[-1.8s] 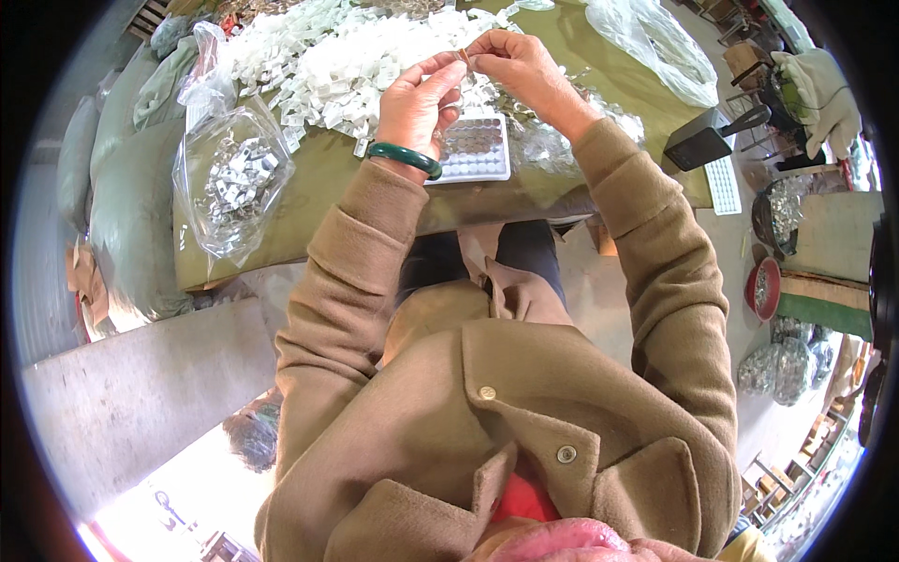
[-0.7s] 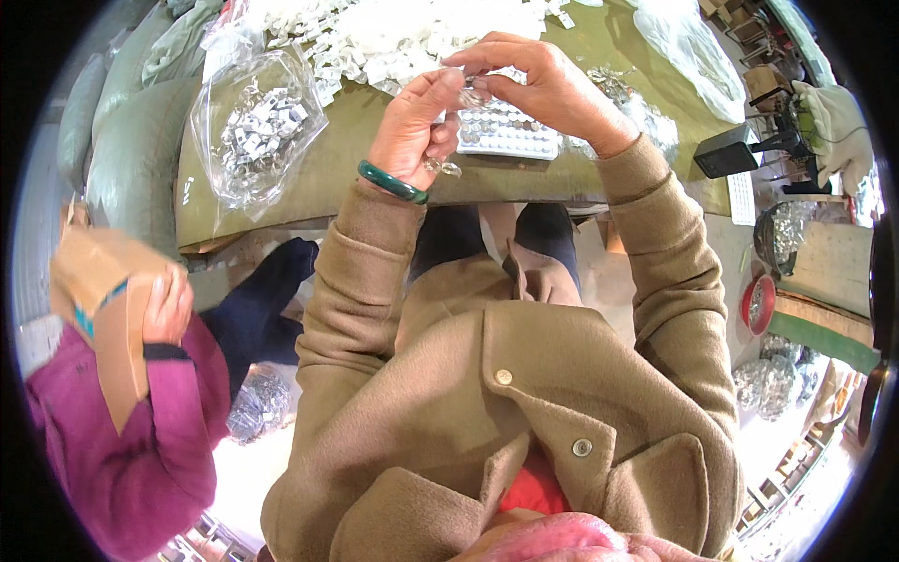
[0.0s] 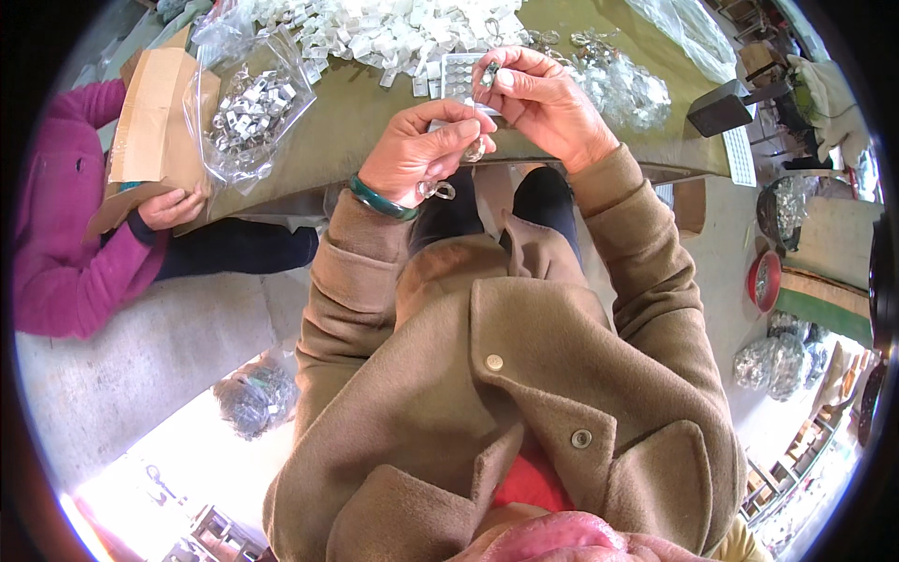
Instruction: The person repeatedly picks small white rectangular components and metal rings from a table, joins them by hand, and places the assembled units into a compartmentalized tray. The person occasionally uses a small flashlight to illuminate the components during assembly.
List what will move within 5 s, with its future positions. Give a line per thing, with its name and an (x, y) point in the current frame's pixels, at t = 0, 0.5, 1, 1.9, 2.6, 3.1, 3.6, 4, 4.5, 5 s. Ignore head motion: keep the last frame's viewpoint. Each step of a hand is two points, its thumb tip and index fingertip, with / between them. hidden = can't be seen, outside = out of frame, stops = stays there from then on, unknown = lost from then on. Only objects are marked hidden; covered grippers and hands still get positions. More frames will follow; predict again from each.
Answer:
LED wire string with clear ornaments: (472, 143) (452, 156) (464, 121) (475, 119) (454, 143) (450, 153) (458, 156) (440, 153) (432, 160) (429, 167)
small white hinged battery case: hidden hidden hidden (418, 82) (380, 90) (430, 138) (413, 114) (399, 106) (398, 98) (405, 108)
left hand: (473, 121)/(486, 119) (456, 120)/(463, 129) (469, 116)/(472, 118) (420, 93)/(405, 91) (372, 99)/(368, 97) (414, 130)/(424, 134) (423, 126)/(425, 121) (410, 122)/(410, 114) (404, 123)/(398, 107) (411, 120)/(412, 116)
right hand: (500, 74)/(486, 60) (490, 106)/(477, 89) (482, 99)/(482, 97) (476, 122)/(482, 122) (447, 131)/(452, 129) (443, 128)/(445, 122) (449, 115)/(449, 116) (428, 111)/(429, 111) (423, 120)/(426, 120) (432, 137)/(424, 124)

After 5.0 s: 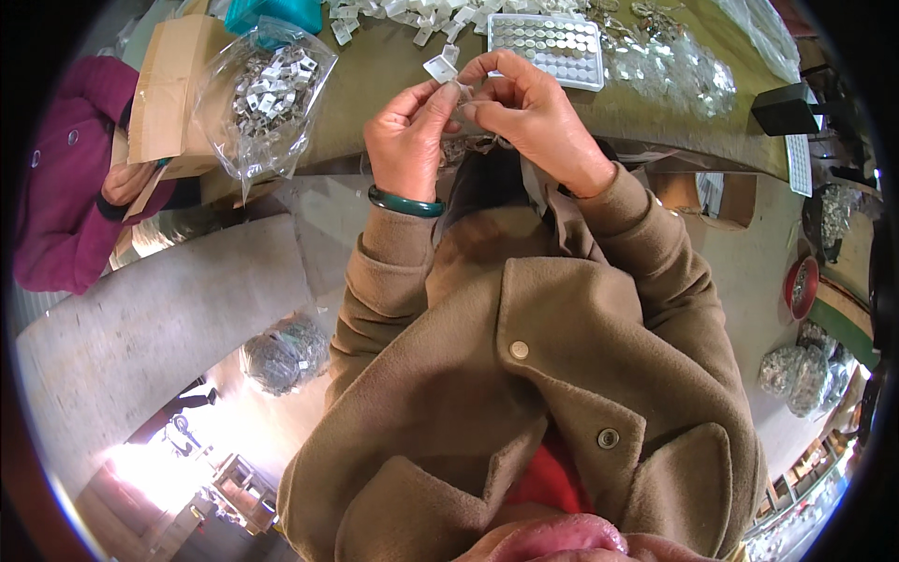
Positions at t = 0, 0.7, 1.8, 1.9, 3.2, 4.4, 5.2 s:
LED wire string with clear ornaments: (472, 140) (479, 180) (523, 110) (523, 108) (495, 136) (505, 136) (519, 145)
small white hinged battery case: (445, 73) (441, 86) (484, 86) (484, 85) (489, 91) (490, 95) (510, 75)
left hand: (452, 87)/(453, 82) (415, 91)/(439, 76) (481, 100)/(491, 91) (480, 99)/(491, 90) (489, 112)/(490, 97) (488, 103)/(496, 95) (493, 105)/(508, 98)
right hand: (476, 107)/(467, 92) (488, 101)/(488, 82) (539, 56)/(537, 51) (539, 56)/(536, 50) (508, 110)/(502, 102) (508, 90)/(501, 81) (505, 84)/(502, 105)

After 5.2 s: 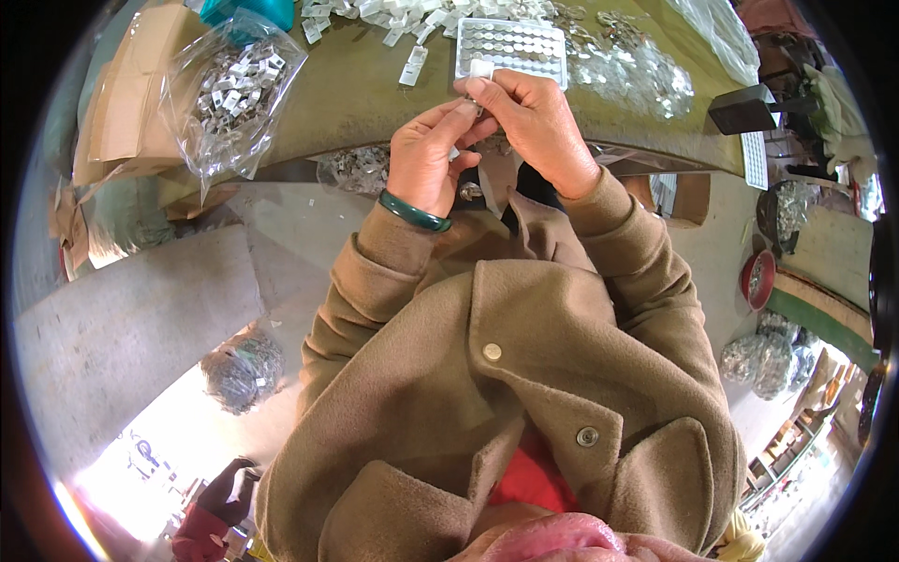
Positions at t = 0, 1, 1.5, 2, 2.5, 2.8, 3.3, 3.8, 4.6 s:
LED wire string with clear ornaments: (485, 143) (494, 202) (542, 181) (529, 181) (527, 189) (517, 190) (507, 191) (497, 168) hidden
small white hinged battery case: (479, 76) (499, 126) (529, 135) (527, 134) (524, 133) (520, 134) (514, 136) (496, 124) hidden
left hand: (461, 104)/(475, 99) (475, 115)/(495, 131) (517, 127)/(533, 134) (517, 123)/(533, 133) (510, 120)/(527, 133) (508, 123)/(523, 131) (501, 128)/(510, 136) (495, 121)/(500, 102) (397, 40)/(419, 25)
right hand: (475, 83)/(469, 105) (507, 139)/(500, 107) (572, 140)/(583, 111) (580, 133)/(571, 120) (546, 133)/(547, 125) (539, 137)/(539, 127) (536, 135)/(536, 128) (559, 41)/(552, 44) outside

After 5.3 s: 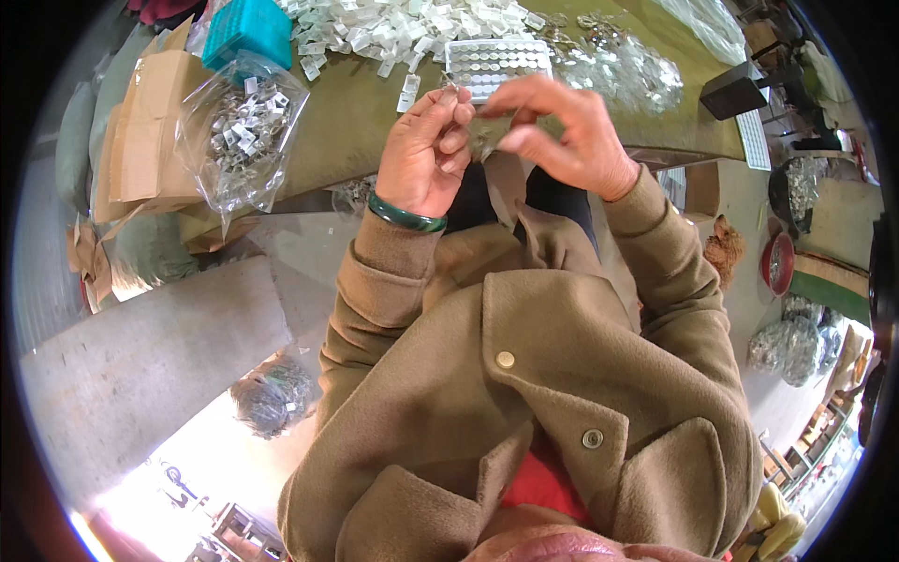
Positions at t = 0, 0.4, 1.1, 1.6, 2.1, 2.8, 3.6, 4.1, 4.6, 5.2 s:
LED wire string with clear ornaments: (475, 129) (504, 148) (482, 173) (494, 140) (491, 148) (479, 155) (490, 180) (492, 179) (493, 170) (450, 161)
small white hinged battery case: (409, 93) (409, 93) (409, 93) (409, 93) (409, 89) (454, 141) (461, 117) (472, 114) (446, 126) (415, 134)
left hand: (449, 96)/(464, 93) (490, 115)/(501, 123) (478, 144)/(474, 147) (490, 135)/(486, 132) (400, 99)/(388, 97) (439, 137)/(454, 138) (458, 142)/(455, 117) (466, 141)/(458, 115) (444, 135)/(452, 128) (407, 141)/(424, 126)
right hand: (504, 126)/(494, 103) (522, 107)/(507, 92) (514, 140)/(507, 119) (503, 111)/(502, 109) (496, 121)/(502, 121) (482, 147)/(482, 144) (491, 140)/(487, 141) (482, 141)/(481, 143) (477, 149)/(467, 130) (467, 161)/(461, 153)

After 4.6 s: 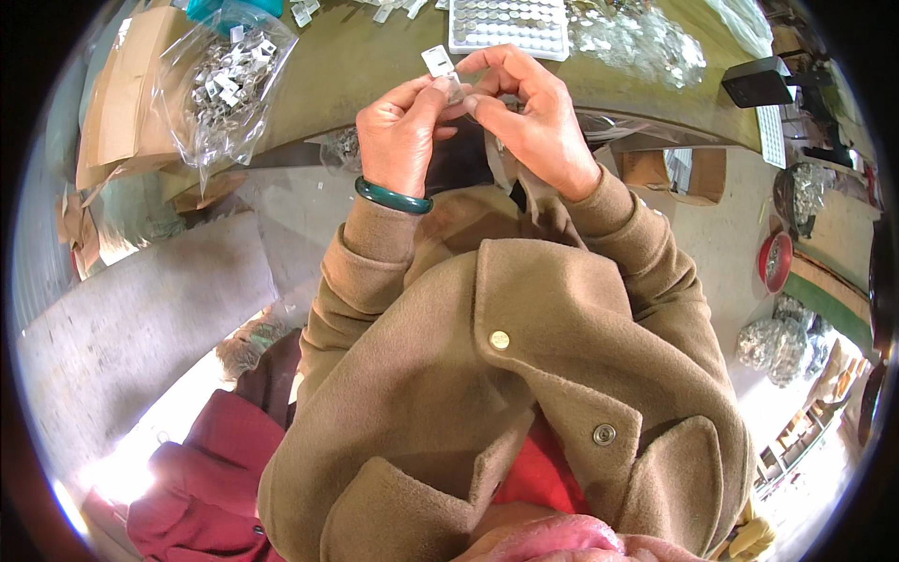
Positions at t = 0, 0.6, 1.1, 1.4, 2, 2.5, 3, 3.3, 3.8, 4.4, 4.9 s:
LED wire string with clear ornaments: (494, 124) (447, 112) (370, 144) (398, 139) (462, 131) (452, 117) (474, 102) (459, 106) (453, 95) (455, 110) (466, 112)
small white hinged battery case: (444, 72) (407, 81) (324, 127) (306, 136) (420, 79) (418, 55) (442, 40) (450, 40) (441, 38) (434, 45) (438, 50)
left hand: (441, 82)/(451, 76) (400, 88)/(420, 74) (328, 137)/(343, 125) (326, 148)/(331, 132) (427, 99)/(442, 92) (423, 79)/(438, 70) (442, 62)/(457, 54) (447, 68)/(453, 58) (428, 55)/(438, 51) (422, 64)/(431, 61) (429, 69)/(437, 66)
right hand: (478, 99)/(468, 78) (465, 112)/(460, 102) (398, 100)/(397, 90) (381, 61)/(377, 54) (495, 19)/(487, 12) (479, 35)/(469, 22) (473, 42)/(478, 31) (470, 61)/(475, 51) (472, 49)/(462, 46) (478, 38)/(485, 36) (474, 37)/(478, 27)

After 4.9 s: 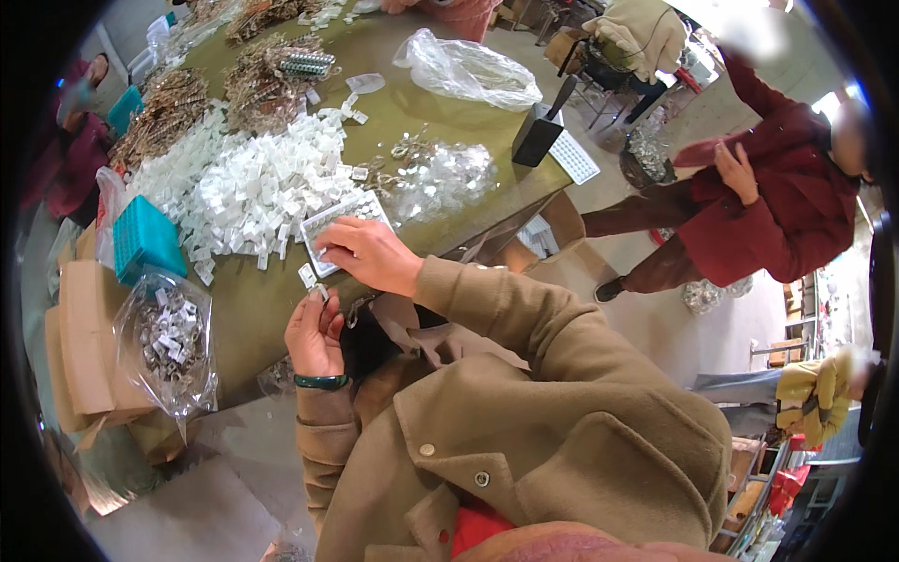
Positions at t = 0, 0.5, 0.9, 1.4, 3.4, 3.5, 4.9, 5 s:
LED wire string with clear ornaments: (351, 315) (361, 323) (350, 327) (355, 331) (405, 295) (406, 294) (411, 316) (414, 323)
small white hinged battery case: (312, 281) (329, 291) (321, 287) (324, 286) (387, 280) (388, 277) (388, 290) (397, 294)
left hand: (312, 295)/(316, 289) (326, 297)/(331, 293) (325, 307)/(324, 293) (325, 307)/(322, 286) (362, 278)/(392, 278) (363, 279)/(393, 278) (361, 284)/(391, 289) (384, 288)/(401, 290)
right hand: (329, 260)/(329, 250) (341, 293)/(330, 286) (338, 301)/(330, 298) (335, 298)/(337, 272) (391, 273)/(372, 268) (393, 264)/(374, 268) (398, 300)/(384, 280) (409, 304)/(391, 278)

